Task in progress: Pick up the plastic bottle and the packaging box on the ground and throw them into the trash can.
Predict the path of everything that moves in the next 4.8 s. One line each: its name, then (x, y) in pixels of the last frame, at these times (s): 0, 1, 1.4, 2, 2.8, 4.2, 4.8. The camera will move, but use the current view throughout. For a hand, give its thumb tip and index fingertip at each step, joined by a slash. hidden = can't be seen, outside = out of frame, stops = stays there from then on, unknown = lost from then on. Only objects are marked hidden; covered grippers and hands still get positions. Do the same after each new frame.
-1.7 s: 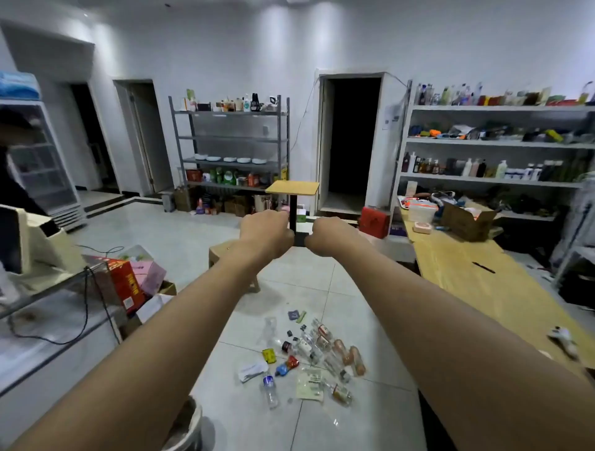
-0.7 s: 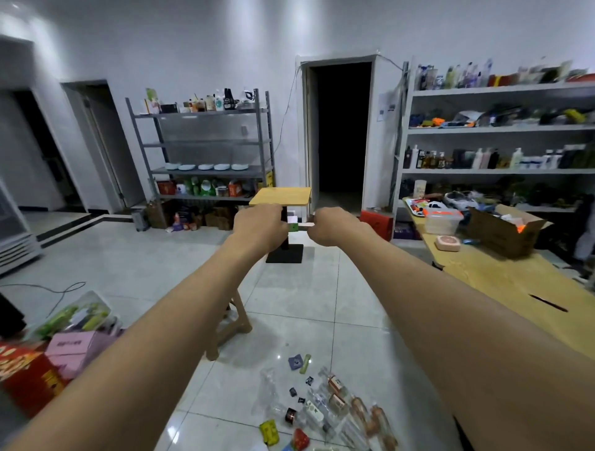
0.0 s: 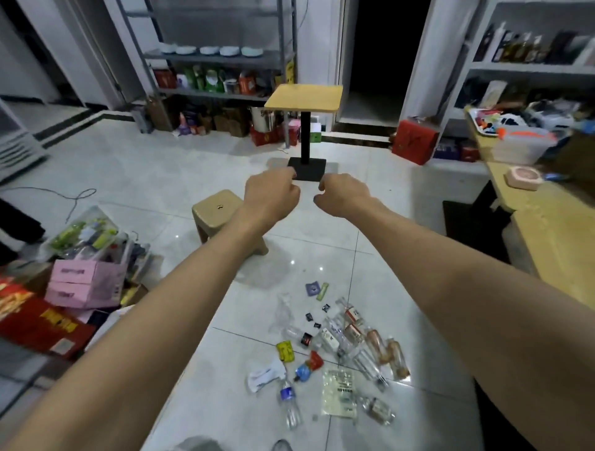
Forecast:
clear plastic bottle with black label: (301, 338) (301, 338) (301, 338) (301, 342) (248, 316) outside outside
left hand: (289, 182)/(292, 173) (288, 330)/(296, 322) (292, 337)/(300, 327) (293, 348)/(294, 333) (238, 328)/(232, 316) outside outside
right hand: (320, 195)/(322, 189) (302, 345)/(307, 334) (305, 349)/(309, 333) (303, 351)/(304, 338) (252, 323)/(246, 309) outside outside

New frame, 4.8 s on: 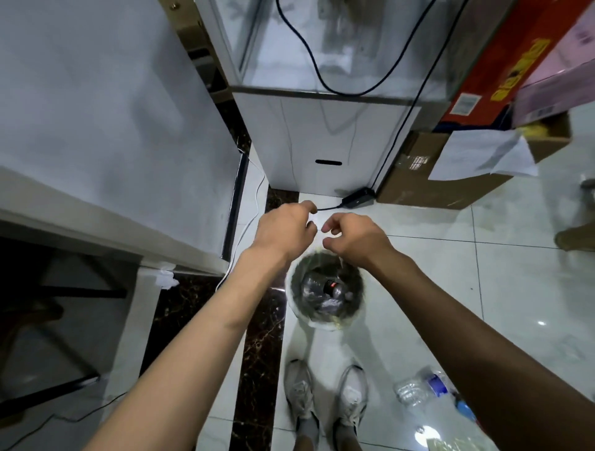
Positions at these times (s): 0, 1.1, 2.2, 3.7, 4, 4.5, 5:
red and blue snack pouch: (467, 411) (467, 411) (467, 411) (469, 398) (481, 393) (538, 386) outside

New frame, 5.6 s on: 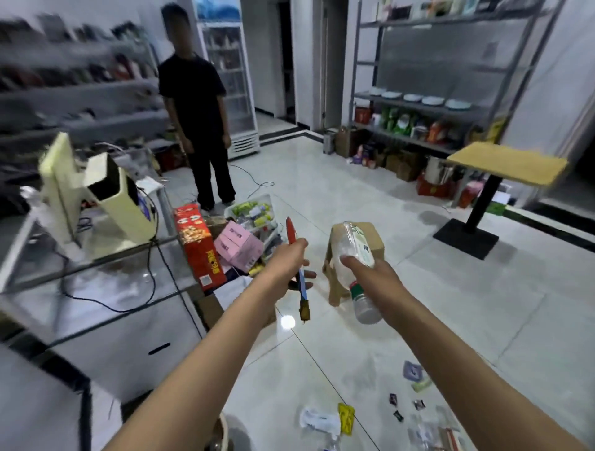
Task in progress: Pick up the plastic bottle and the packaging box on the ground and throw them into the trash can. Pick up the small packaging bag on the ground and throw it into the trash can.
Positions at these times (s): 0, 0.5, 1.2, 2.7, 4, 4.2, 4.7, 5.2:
red and blue snack pouch: (298, 265) (27, 293) outside hidden outside outside hidden hidden
plastic bottle with white and green label: (356, 266) (147, 266) (74, 323) (189, 437) (189, 437) (189, 437) hidden hidden
left hand: (305, 241)/(306, 252) (81, 242)/(102, 252) outside/(6, 332) (144, 436)/(147, 430) (193, 300)/(199, 292) (258, 359)/(273, 339) outside (408, 415)/(438, 410)
right hand: (343, 253)/(355, 256) (103, 261)/(135, 260) (23, 328)/(48, 331) (164, 425)/(171, 429) (227, 318)/(243, 312) (307, 415)/(328, 400) outside outside

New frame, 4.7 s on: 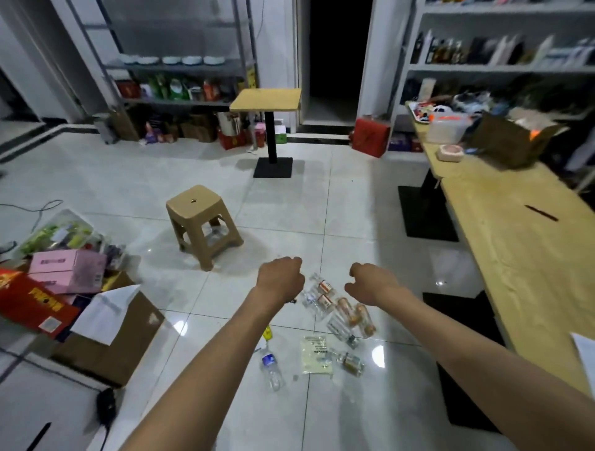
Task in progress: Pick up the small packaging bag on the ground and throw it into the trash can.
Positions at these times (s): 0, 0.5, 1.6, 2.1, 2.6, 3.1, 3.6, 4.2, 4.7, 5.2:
clear bottle with pale blue label and green neck: (313, 303) (313, 303) (313, 303) (307, 301) (298, 270) (272, 222) (220, 241) (41, 403) outside outside
clear bottle with red and white label: (324, 302) (324, 302) (324, 302) (321, 298) (315, 268) (293, 220) (247, 218) (69, 357) (75, 430) (132, 433)
left hand: (293, 271)/(295, 261) (280, 256)/(292, 245) (310, 304)/(318, 300) (306, 307)/(311, 305) (292, 279)/(301, 271) (263, 239)/(276, 228) (210, 265)/(224, 246) outside/(65, 404) outside outside/(139, 444)
right hand: (347, 281)/(354, 273) (345, 276)/(349, 275) (319, 301)/(322, 293) (318, 305)/(326, 293) (311, 276)/(320, 269) (289, 235)/(300, 225) (244, 238)/(255, 221) (84, 380)/(86, 348) (93, 446)/(95, 424) (149, 442)/(144, 424)

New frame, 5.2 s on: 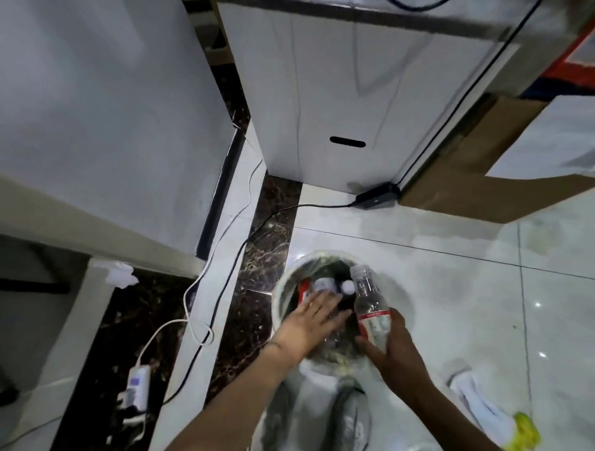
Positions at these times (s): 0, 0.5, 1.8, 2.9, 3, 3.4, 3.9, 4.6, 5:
clear bottle with pale blue label and green neck: (326, 307) (316, 314) stops
clear bottle with red and white label: (373, 318) (343, 293) hidden hidden hidden hidden hidden hidden hidden
left hand: (313, 326)/(349, 306) (309, 266)/(317, 263) unknown
right hand: (356, 342)/(379, 312) (342, 296)/(340, 292) unknown

